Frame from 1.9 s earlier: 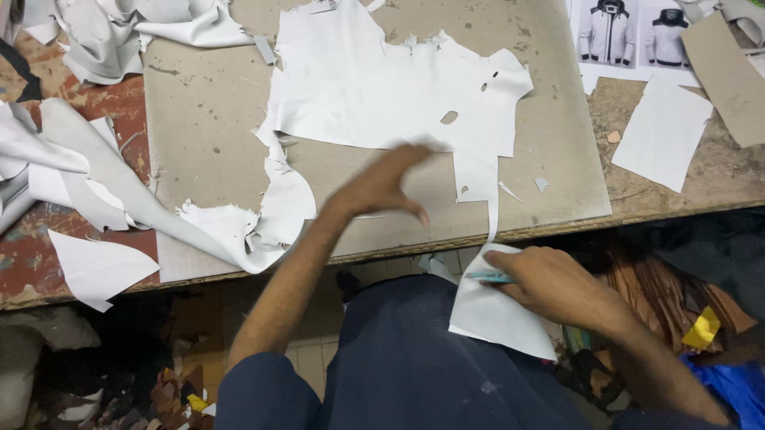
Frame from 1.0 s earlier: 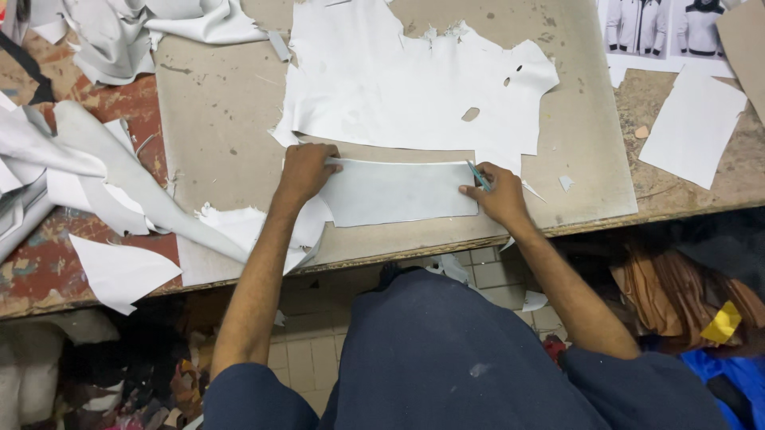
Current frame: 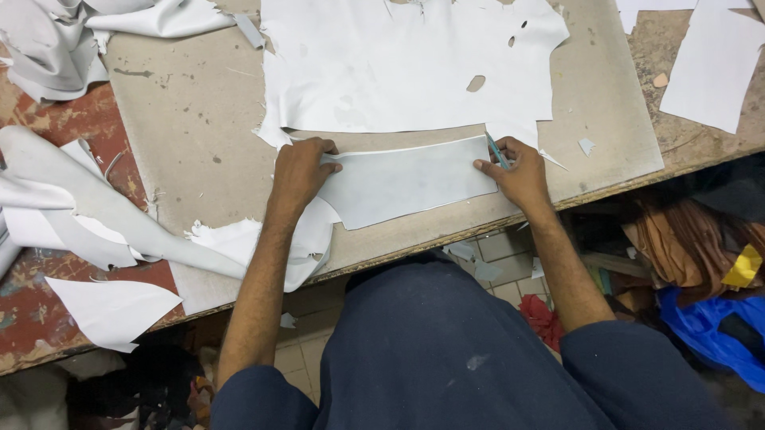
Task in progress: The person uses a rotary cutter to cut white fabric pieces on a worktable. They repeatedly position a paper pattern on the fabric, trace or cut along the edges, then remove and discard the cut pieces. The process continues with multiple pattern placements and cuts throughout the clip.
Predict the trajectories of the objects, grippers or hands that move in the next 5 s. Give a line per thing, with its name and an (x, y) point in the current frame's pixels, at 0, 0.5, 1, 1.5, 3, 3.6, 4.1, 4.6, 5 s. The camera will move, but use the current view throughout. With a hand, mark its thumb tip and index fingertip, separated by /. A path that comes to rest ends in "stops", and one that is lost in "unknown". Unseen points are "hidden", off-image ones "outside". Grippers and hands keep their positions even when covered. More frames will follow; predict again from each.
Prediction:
teal cutting knife: (497, 152) (464, 190) (464, 178) (401, 203) (446, 142) (261, 161) (56, 182) (355, 136) (418, 139)
long grey-white curved panel: (409, 183) (404, 183) (396, 173) (362, 162) (373, 158) (376, 101) outside stops
long ragged white fabric offcut: (143, 233) (143, 233) (143, 233) (143, 233) (143, 233) (143, 233) (143, 233) (234, 179) (390, 124)
left hand: (341, 169)/(335, 155) (336, 166)/(330, 154) (375, 196)/(368, 179) (350, 205)/(353, 178) (347, 196)/(355, 172) (205, 248)/(197, 216) outside (117, 159)/(106, 167) (283, 133)/(258, 102)
right hand: (477, 164)/(492, 160) (473, 195)/(464, 183) (463, 185)/(458, 173) (408, 207)/(386, 205) (446, 159)/(448, 134) outside (72, 197)/(65, 180) (348, 168)/(349, 167) (549, 97)/(549, 75)

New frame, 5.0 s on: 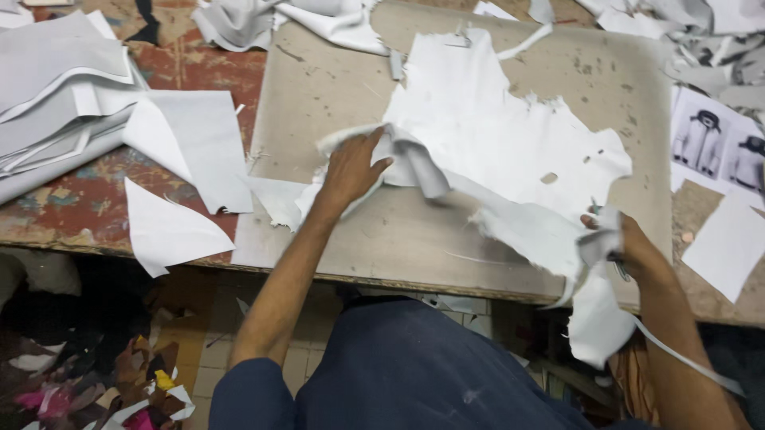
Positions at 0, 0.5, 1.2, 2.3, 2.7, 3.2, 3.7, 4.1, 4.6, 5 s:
teal cutting knife: (488, 214) (529, 238) (631, 276) (678, 93) (553, 204) (574, 209) (601, 226) (639, 215) (593, 289) (748, 285)
long ragged white fabric offcut: (466, 191) (423, 153) (394, 268) (430, 189) (421, 190) (428, 188) (443, 186) (443, 185) (459, 191) (462, 180)
large white fabric piece with holes: (496, 137) (496, 137) (496, 137) (550, 76) (567, 76) stops
left hand: (384, 161)/(376, 129) (345, 136)/(330, 129) (290, 243)/(291, 237) unknown
right hand: (599, 227)/(602, 210) (532, 247)/(538, 229) (605, 276)/(591, 280) (658, 104)/(678, 83) (538, 214)/(560, 196) (558, 213)/(573, 209) (580, 231)/(586, 234) (617, 218)/(620, 218) (583, 292)/(595, 295) (718, 292)/(745, 290)

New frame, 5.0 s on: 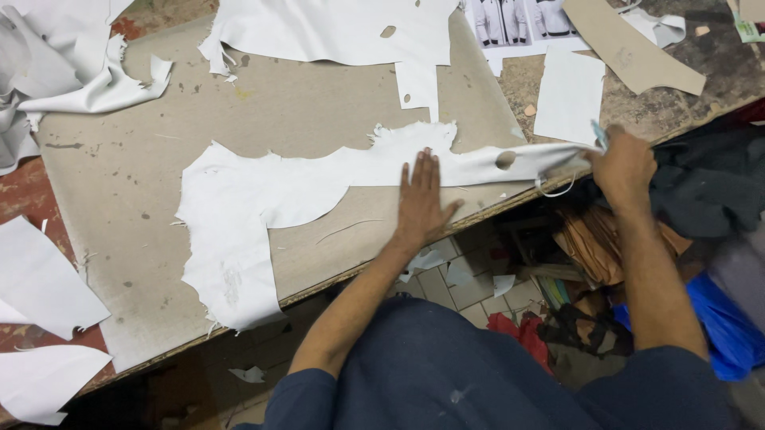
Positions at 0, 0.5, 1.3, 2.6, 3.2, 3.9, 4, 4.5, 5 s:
teal cutting knife: (599, 135) (504, 175) (535, 173) (409, 189) (447, 174) (390, 155) (377, 161) (252, 244) (364, 226)
long ragged white fabric offcut: (301, 189) (320, 197) (313, 202) (303, 209) (287, 213) stops
left hand: (463, 199)/(434, 157) (465, 175)/(461, 140) (474, 157)/(471, 118) (384, 153)/(389, 144) (366, 158)/(374, 138) (421, 225)/(397, 180) (352, 226)/(335, 186) (193, 221)/(182, 193) (192, 222)/(184, 194)
right hand: (579, 156)/(601, 140) (506, 186)/(512, 176) (545, 190)/(541, 187) (408, 197)/(413, 190) (436, 196)/(445, 182) (401, 157)/(393, 150) (381, 167)/(374, 159) (230, 251)/(225, 248) (360, 230)/(343, 225)

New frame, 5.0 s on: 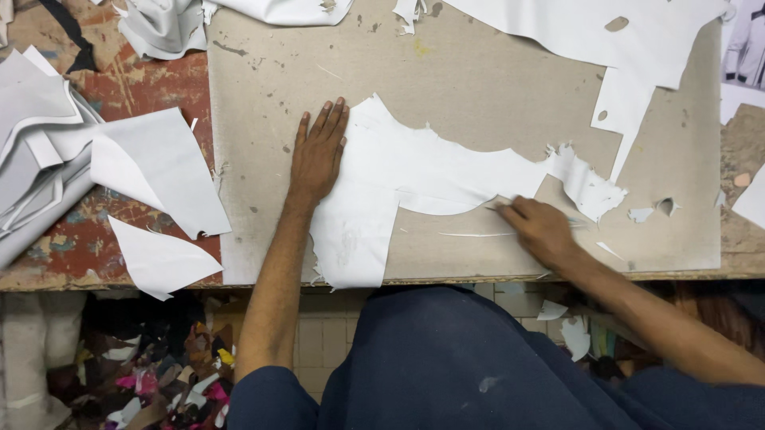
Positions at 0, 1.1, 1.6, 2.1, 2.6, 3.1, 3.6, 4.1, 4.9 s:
teal cutting knife: (508, 209) (415, 150) (552, 180) (352, 141) (431, 157) (683, 114) (742, 127) (524, 266) (413, 227)
long ragged white fabric offcut: (430, 173) (430, 173) (430, 173) (339, 209) (346, 204) (358, 194) (502, 183) (478, 291) hidden
folded grey-white fabric piece: (161, 167) (161, 167) (161, 167) (161, 167) (161, 167) (161, 167) (161, 167) (161, 167) (161, 148)
short rectangular white fabric strip: hidden hidden (398, 172) (398, 172) (408, 171) (632, 125) outside stops
left hand: (342, 138)/(345, 107) (331, 135)/(336, 106) (328, 136)/(328, 106) (339, 116)/(331, 114) (315, 97)/(311, 99) (353, 97)/(349, 90) (525, 143)/(511, 91) (470, 330)/(465, 319) (165, 177)/(126, 205)
right hand: (502, 211)/(486, 199) (396, 147)/(387, 138) (520, 173)/(512, 165) (350, 145)/(354, 137) (414, 172)/(433, 151) (682, 115)/(694, 105) (720, 133)/(732, 117) (517, 276)/(509, 276) (398, 240)/(398, 228)

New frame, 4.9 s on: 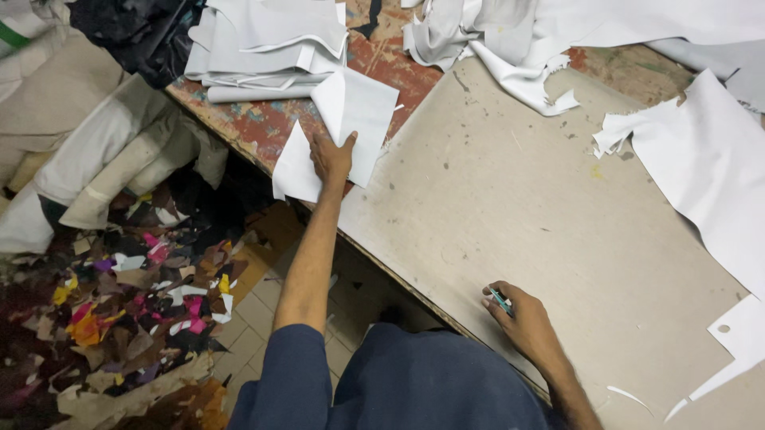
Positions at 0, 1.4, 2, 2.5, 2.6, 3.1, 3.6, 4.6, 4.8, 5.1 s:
teal cutting knife: (502, 302) (469, 288) (622, 389) outside outside outside outside outside outside outside
large white fabric piece with holes: (717, 173) (717, 173) (717, 173) (717, 173) (717, 173) (722, 208) (745, 212) (559, 265) (545, 280) (538, 282)
triangular white fabric piece: (295, 171) (262, 243) (540, 280) (355, 310) hidden hidden hidden hidden hidden hidden
folded grey-white fabric piece: (356, 119) (385, 117) stops
left hand: (354, 138)/(315, 134) (251, 232)/(249, 234) (508, 242)/(514, 264) (372, 297)/(370, 289) (370, 293)/(361, 277) (652, 140)/(632, 121) (641, 134)/(622, 123) (440, 244)/(432, 244) (418, 268)/(412, 256) (515, 252)/(526, 230)
right hand: (485, 302)/(487, 294) (454, 285)/(457, 281) (604, 357)/(598, 345) outside outside outside outside outside outside outside

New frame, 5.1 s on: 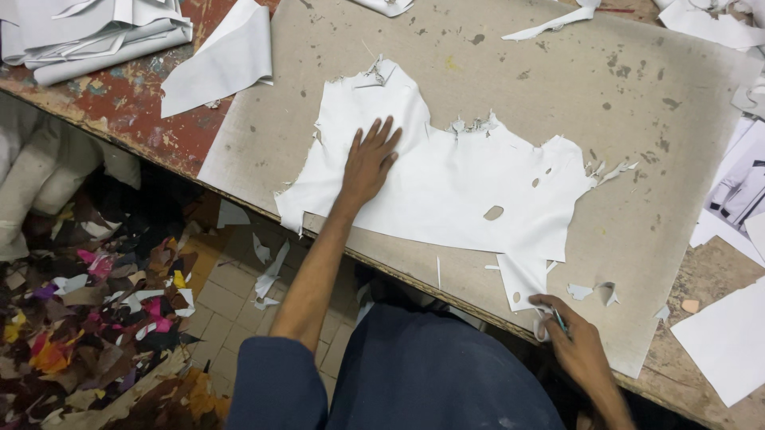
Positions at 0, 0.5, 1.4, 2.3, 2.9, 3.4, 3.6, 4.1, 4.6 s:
teal cutting knife: (561, 322) (605, 344) (475, 245) (364, 142) (368, 141) (460, 278) (461, 279) (498, 219) (567, 188)
left hand: (391, 156)/(395, 131) (496, 230)/(481, 179) (368, 196)/(373, 163) (340, 90)/(355, 66) (340, 87)/(356, 66) (342, 91)/(359, 67) (341, 96)/(362, 71) (446, 226)/(456, 178) (429, 224)/(445, 178)
right hand: (548, 321)/(536, 306) (580, 332)/(569, 327) (471, 252)/(480, 243) (352, 127)/(350, 113) (354, 131)/(352, 122) (458, 287)/(456, 269) (470, 297)/(464, 273) (462, 249)/(453, 238) (534, 203)/(522, 191)

